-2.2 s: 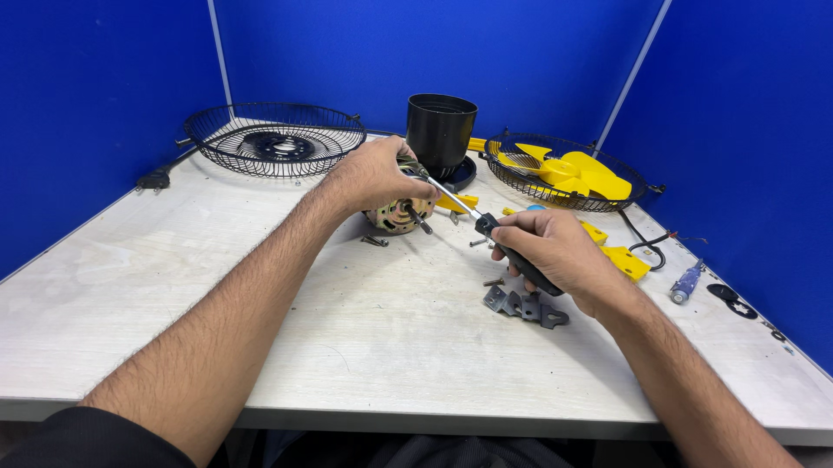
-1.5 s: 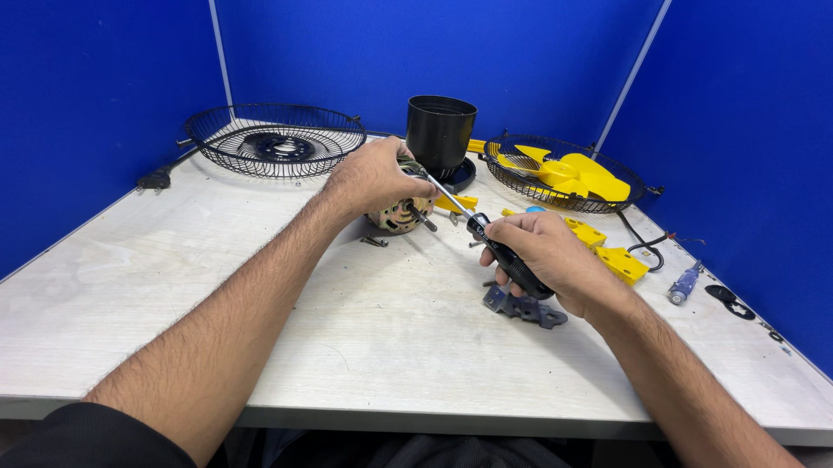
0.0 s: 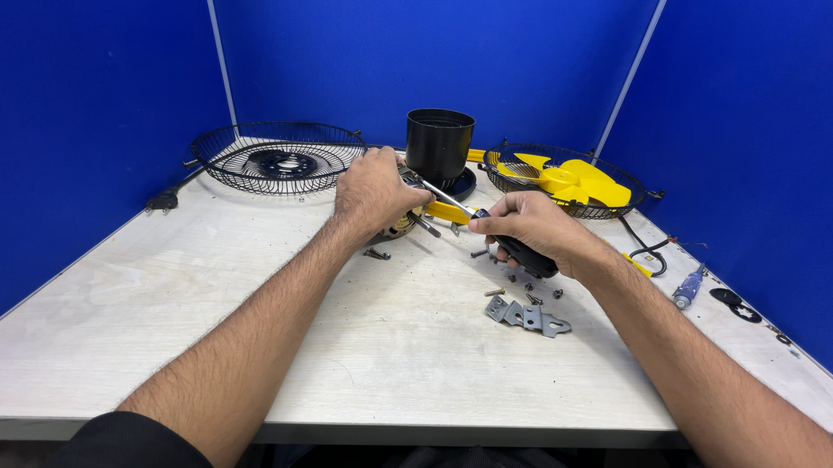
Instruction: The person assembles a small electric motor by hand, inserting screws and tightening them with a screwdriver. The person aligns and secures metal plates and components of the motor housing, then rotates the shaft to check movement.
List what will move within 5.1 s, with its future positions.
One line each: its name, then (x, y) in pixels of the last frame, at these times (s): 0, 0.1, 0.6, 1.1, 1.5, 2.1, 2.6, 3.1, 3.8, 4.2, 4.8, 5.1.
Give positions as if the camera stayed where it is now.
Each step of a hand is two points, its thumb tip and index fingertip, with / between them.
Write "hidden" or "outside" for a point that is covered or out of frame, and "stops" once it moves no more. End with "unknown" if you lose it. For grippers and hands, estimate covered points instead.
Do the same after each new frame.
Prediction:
right hand: (475, 225)/(487, 231) (479, 217)/(483, 237) (478, 219)/(477, 242) (474, 227)/(482, 237) (472, 227)/(483, 236) (477, 217)/(476, 242) (476, 222)/(480, 239) (474, 227)/(484, 237) (472, 220)/(469, 242) (474, 207)/(465, 234) (472, 206)/(461, 238) (456, 228)/(476, 260)

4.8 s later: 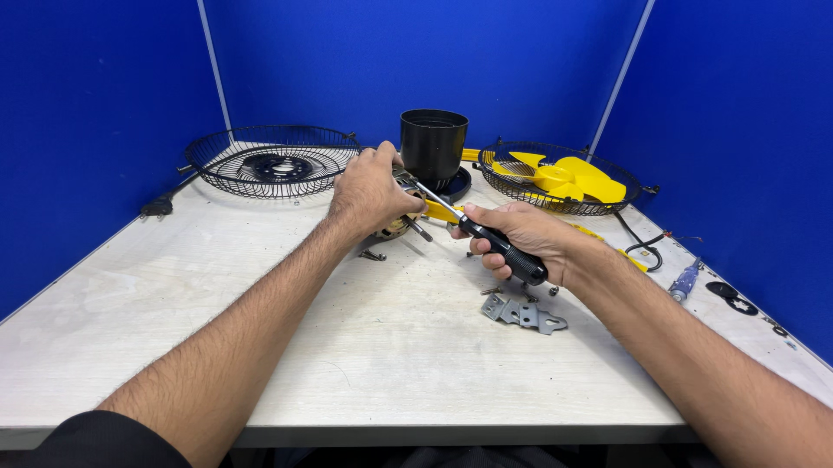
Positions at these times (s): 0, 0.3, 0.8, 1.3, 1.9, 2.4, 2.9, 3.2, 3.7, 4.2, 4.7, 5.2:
right hand: (467, 205)/(457, 237) (452, 227)/(472, 258) (458, 211)/(458, 245) (459, 238)/(475, 254) (471, 228)/(488, 242) (463, 228)/(473, 253) (463, 231)/(477, 254) (461, 229)/(464, 250) (461, 224)/(459, 251) (460, 232)/(472, 252) (463, 231)/(469, 244) (462, 225)/(460, 240)

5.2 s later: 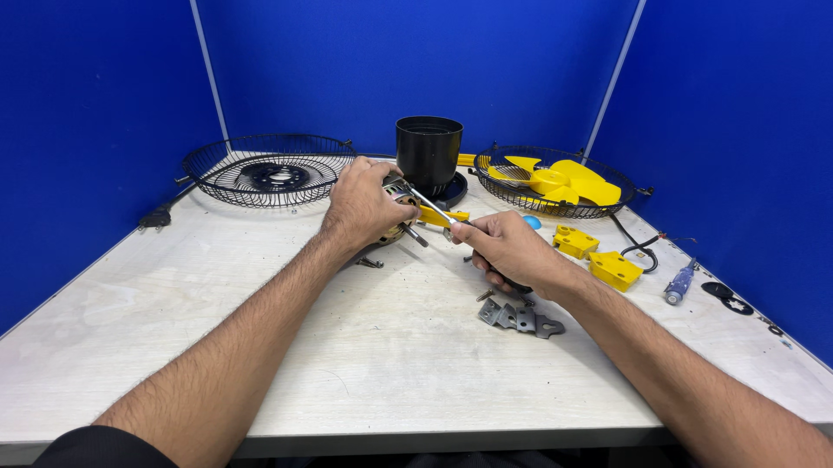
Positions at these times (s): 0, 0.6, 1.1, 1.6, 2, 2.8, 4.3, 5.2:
metal electric fan motor: (389, 222) (384, 210) (377, 206) (378, 210) (379, 215) (375, 221) (428, 223) (420, 223)
black-handled screwdriver: (470, 237) (505, 212) (508, 229) (510, 237) (511, 239) (511, 250) stops
left hand: (418, 215)/(394, 183) (417, 190)/(379, 156) (358, 168)/(353, 196) (361, 157)/(358, 169) (384, 179)/(374, 180) (389, 183)/(371, 196) (442, 215)/(426, 184) (417, 159)/(428, 158)
right hand: (458, 233)/(456, 247) (492, 210)/(496, 231) (506, 241)/(520, 229) (510, 249)/(519, 230) (510, 236)/(522, 225) (478, 221)/(480, 225) (453, 236)/(467, 204) (430, 217)/(443, 175)

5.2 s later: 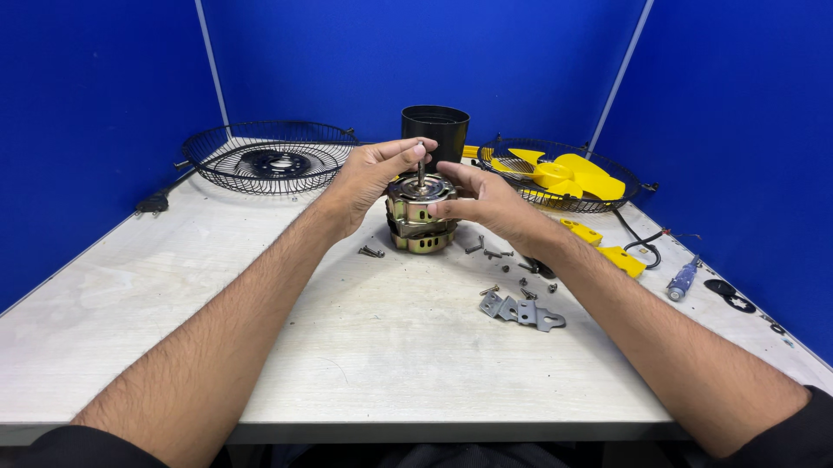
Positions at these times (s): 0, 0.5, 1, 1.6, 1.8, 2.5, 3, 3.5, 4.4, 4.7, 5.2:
right hand: (431, 208)/(445, 166) (474, 166)/(465, 189) (447, 167)/(432, 174) (452, 171)/(436, 177) (452, 171)/(438, 178) (451, 175)/(436, 177) (456, 170)/(441, 178) (456, 162)/(434, 174) (482, 158)/(464, 192) (457, 165)/(437, 178) (457, 166)/(436, 185)

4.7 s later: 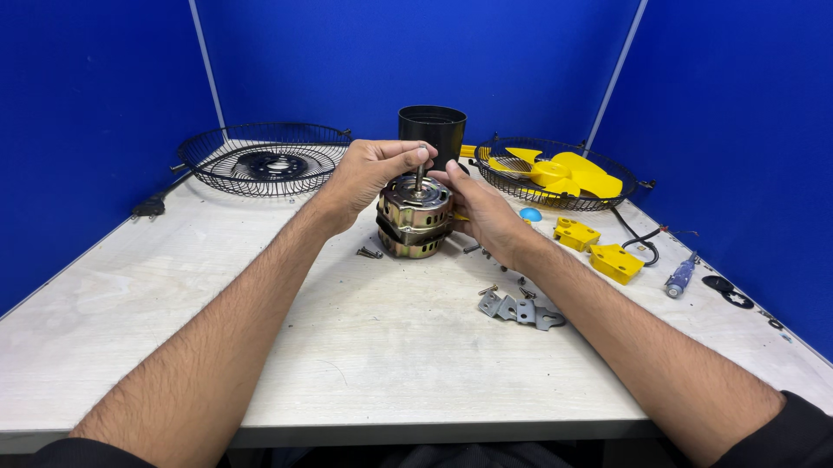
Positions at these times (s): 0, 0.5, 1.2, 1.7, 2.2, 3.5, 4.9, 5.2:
right hand: (454, 164)/(434, 176) (455, 164)/(433, 184) (478, 163)/(463, 196) (462, 170)/(442, 192) (468, 165)/(451, 187) (475, 166)/(458, 197) (456, 169)/(434, 188) (456, 166)/(431, 185)

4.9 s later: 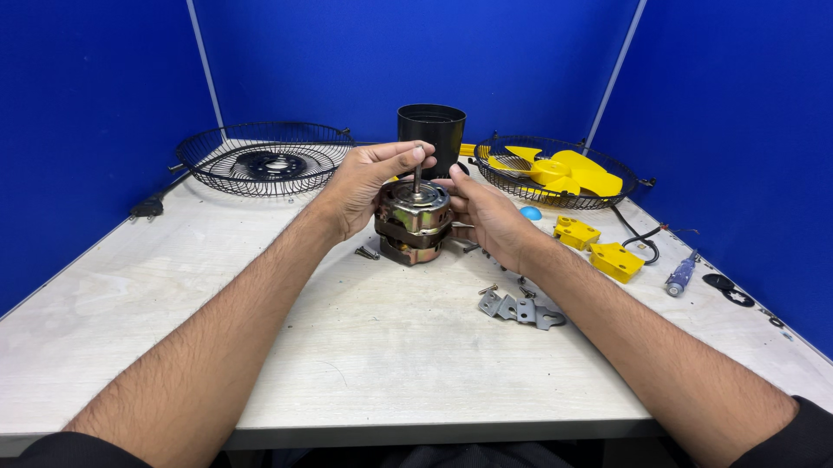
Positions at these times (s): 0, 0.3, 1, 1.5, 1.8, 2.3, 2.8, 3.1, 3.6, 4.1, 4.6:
left hand: (416, 154)/(426, 153) (433, 160)/(443, 159) (433, 162)/(439, 163) (431, 160)/(438, 161) (428, 160)/(435, 162) stops
right hand: (456, 168)/(434, 188) (456, 166)/(431, 185) (486, 163)/(471, 206) (459, 169)/(429, 195) (465, 168)/(442, 195) (470, 168)/(444, 189) (458, 167)/(430, 196) (479, 169)/(459, 205) (453, 172)/(427, 195) (464, 172)/(443, 199) (459, 173)/(434, 195)

